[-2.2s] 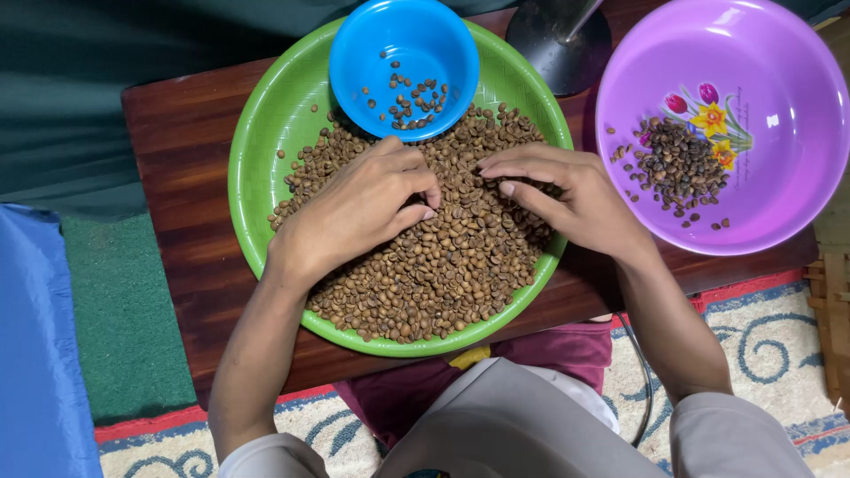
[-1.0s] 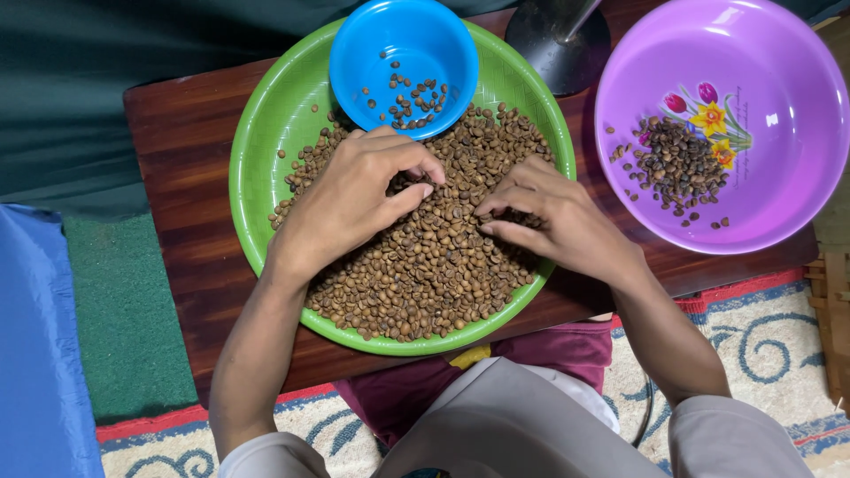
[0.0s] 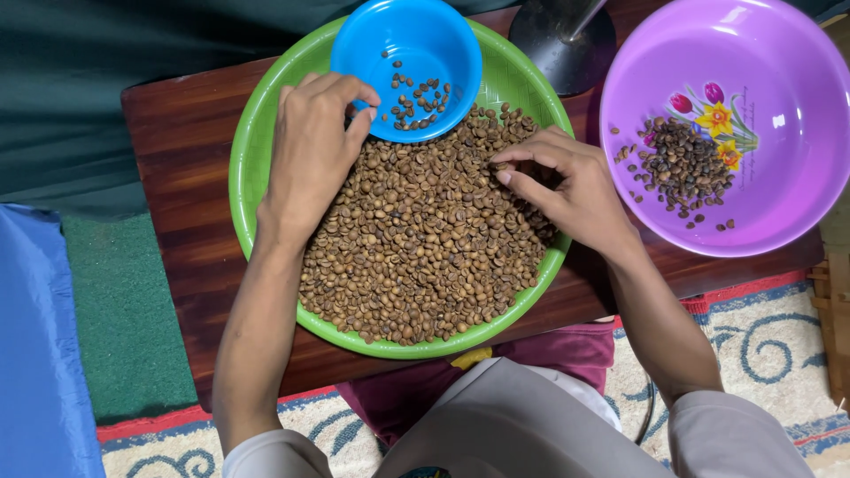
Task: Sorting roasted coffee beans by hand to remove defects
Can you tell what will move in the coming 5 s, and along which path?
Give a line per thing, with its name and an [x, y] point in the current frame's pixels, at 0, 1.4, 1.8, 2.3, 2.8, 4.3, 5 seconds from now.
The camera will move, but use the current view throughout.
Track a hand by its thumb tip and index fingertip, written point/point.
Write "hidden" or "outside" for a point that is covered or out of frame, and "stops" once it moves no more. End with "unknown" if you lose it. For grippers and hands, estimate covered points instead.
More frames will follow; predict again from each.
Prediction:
left hand: [376, 114]/[378, 104] [483, 229]/[494, 183] [449, 195]/[464, 177] [451, 197]/[457, 172] [420, 204]/[426, 185] [408, 232]/[409, 210] [401, 216]/[403, 196]
right hand: [498, 176]/[494, 160] [530, 235]/[529, 185] [528, 223]/[485, 195] [491, 153]/[479, 126] [475, 186]/[439, 182] [452, 195]/[422, 166] [497, 173]/[477, 138]

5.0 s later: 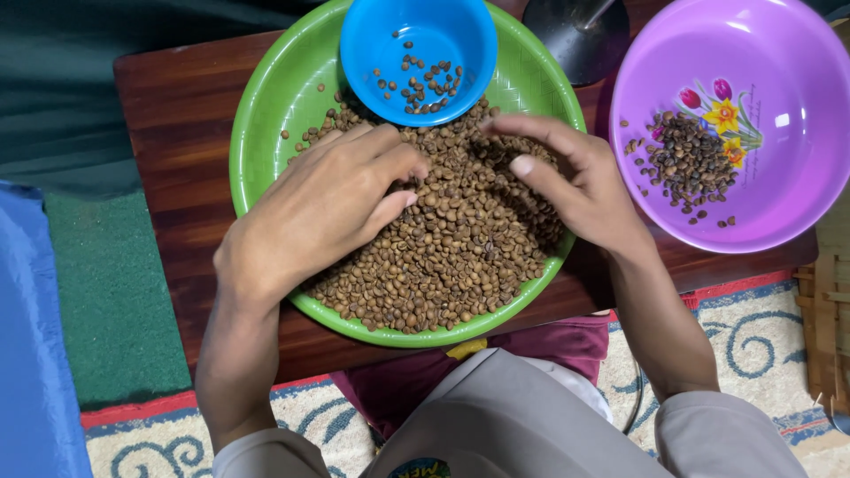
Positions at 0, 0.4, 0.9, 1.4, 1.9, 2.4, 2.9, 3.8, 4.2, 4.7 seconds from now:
left hand: [413, 201]/[415, 181] [437, 209]/[438, 186] [466, 215]/[455, 205] [452, 201]/[454, 193] [450, 182]/[463, 169] [444, 173]/[451, 176] [432, 153]/[436, 143] [421, 135]/[425, 114] [462, 231]/[470, 202] [449, 222]/[455, 194]
right hand: [514, 159]/[494, 122] [507, 197]/[493, 169] [498, 208]/[492, 196] [516, 192]/[505, 171] [495, 231]/[492, 224] [465, 234]/[458, 212] [484, 226]/[479, 204] [480, 228]/[478, 210] [495, 233]/[490, 215] [475, 229]/[473, 204]

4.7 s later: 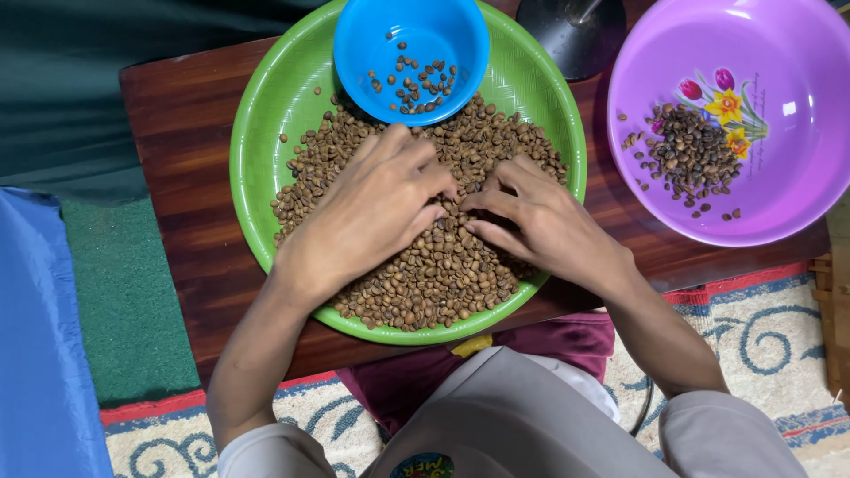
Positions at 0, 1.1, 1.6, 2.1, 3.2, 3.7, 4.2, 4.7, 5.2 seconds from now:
roasted coffee bean: hidden hidden hidden hidden hidden [467, 188] [491, 145] [482, 151] hidden
left hand: [442, 220]/[447, 193] [439, 217]/[444, 189] [431, 186]/[430, 167] [428, 202]/[437, 176] [422, 191]/[422, 173] [411, 159]/[427, 155] [420, 146]/[426, 142] [423, 155]/[433, 139] [423, 159]/[436, 152]
right hand: [468, 227]/[465, 202] [478, 213]/[483, 202] [497, 199]/[495, 186] [498, 213]/[495, 186] [455, 131]/[451, 116] [474, 192]/[458, 186] [490, 152]/[483, 133] [487, 151]/[477, 144] [474, 136]/[462, 116]

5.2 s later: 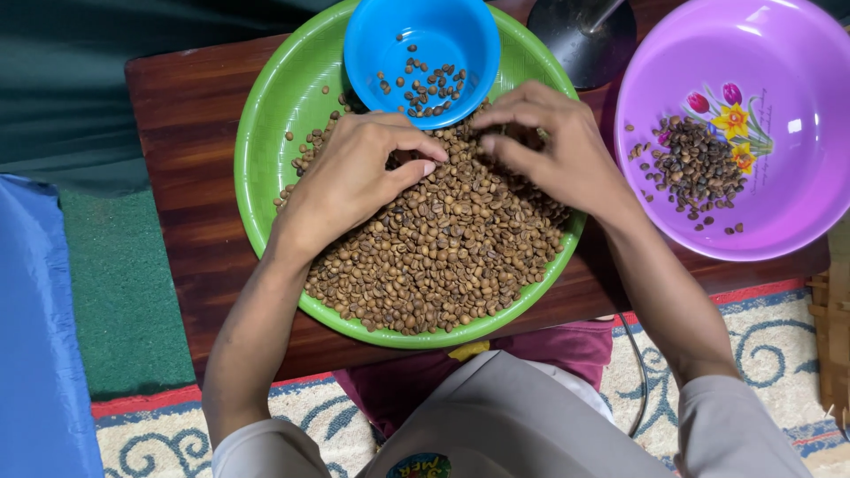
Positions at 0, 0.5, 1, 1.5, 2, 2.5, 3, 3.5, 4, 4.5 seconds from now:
left hand: [433, 165]/[446, 158] [433, 161]/[441, 148] [427, 173]/[440, 155] [450, 209]/[462, 190] [458, 191]/[465, 187] [404, 103]/[407, 89] [401, 96]/[403, 75] [448, 166]/[452, 142] [425, 140]/[435, 123] [426, 137]/[426, 145]
right hand: [484, 143]/[473, 122] [464, 145]/[441, 138] [480, 184]/[453, 174] [498, 198]/[485, 164] [504, 193]/[500, 181] [493, 148]/[488, 140] [491, 136]/[473, 129] [495, 136]/[480, 108] [479, 137]/[474, 124] [525, 75]/[514, 73]

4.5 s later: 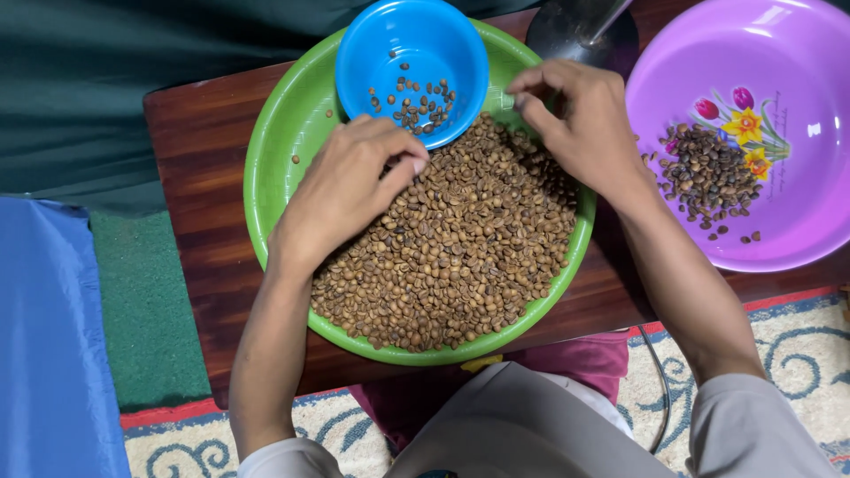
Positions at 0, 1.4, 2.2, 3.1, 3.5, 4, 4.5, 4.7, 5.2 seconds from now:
left hand: [424, 160]/[425, 166] [428, 206]/[436, 195] [458, 214]/[466, 200] [473, 207]/[477, 188] [491, 225]/[482, 207] [493, 214]/[493, 209] [482, 215]/[489, 212] [481, 216]/[487, 213] [482, 196]/[486, 198]
right hand: [521, 95]/[511, 92] [515, 181]/[494, 153] [513, 195]/[483, 182] [511, 184]/[512, 180] [522, 169]/[520, 171] [518, 171]/[521, 167] stops

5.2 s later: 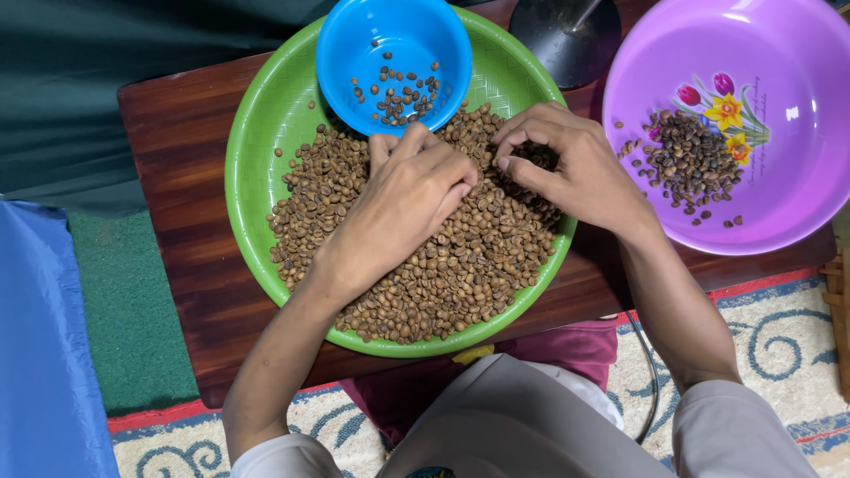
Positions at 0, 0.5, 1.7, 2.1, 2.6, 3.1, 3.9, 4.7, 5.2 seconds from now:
left hand: [468, 186]/[472, 188] [390, 114]/[393, 108] [422, 184]/[440, 173] [401, 180]/[405, 192] [442, 226]/[456, 199] [435, 225]/[440, 209] [437, 198]/[442, 183] [460, 246]/[473, 198] [414, 259]/[420, 235]
right hand: [500, 163]/[503, 157] [443, 92]/[439, 85] [455, 180]/[430, 170] [492, 187]/[449, 130] [495, 194]/[482, 142] [519, 171]/[497, 128] [495, 196]/[454, 183] [467, 175]/[454, 137] [450, 230]/[415, 188]

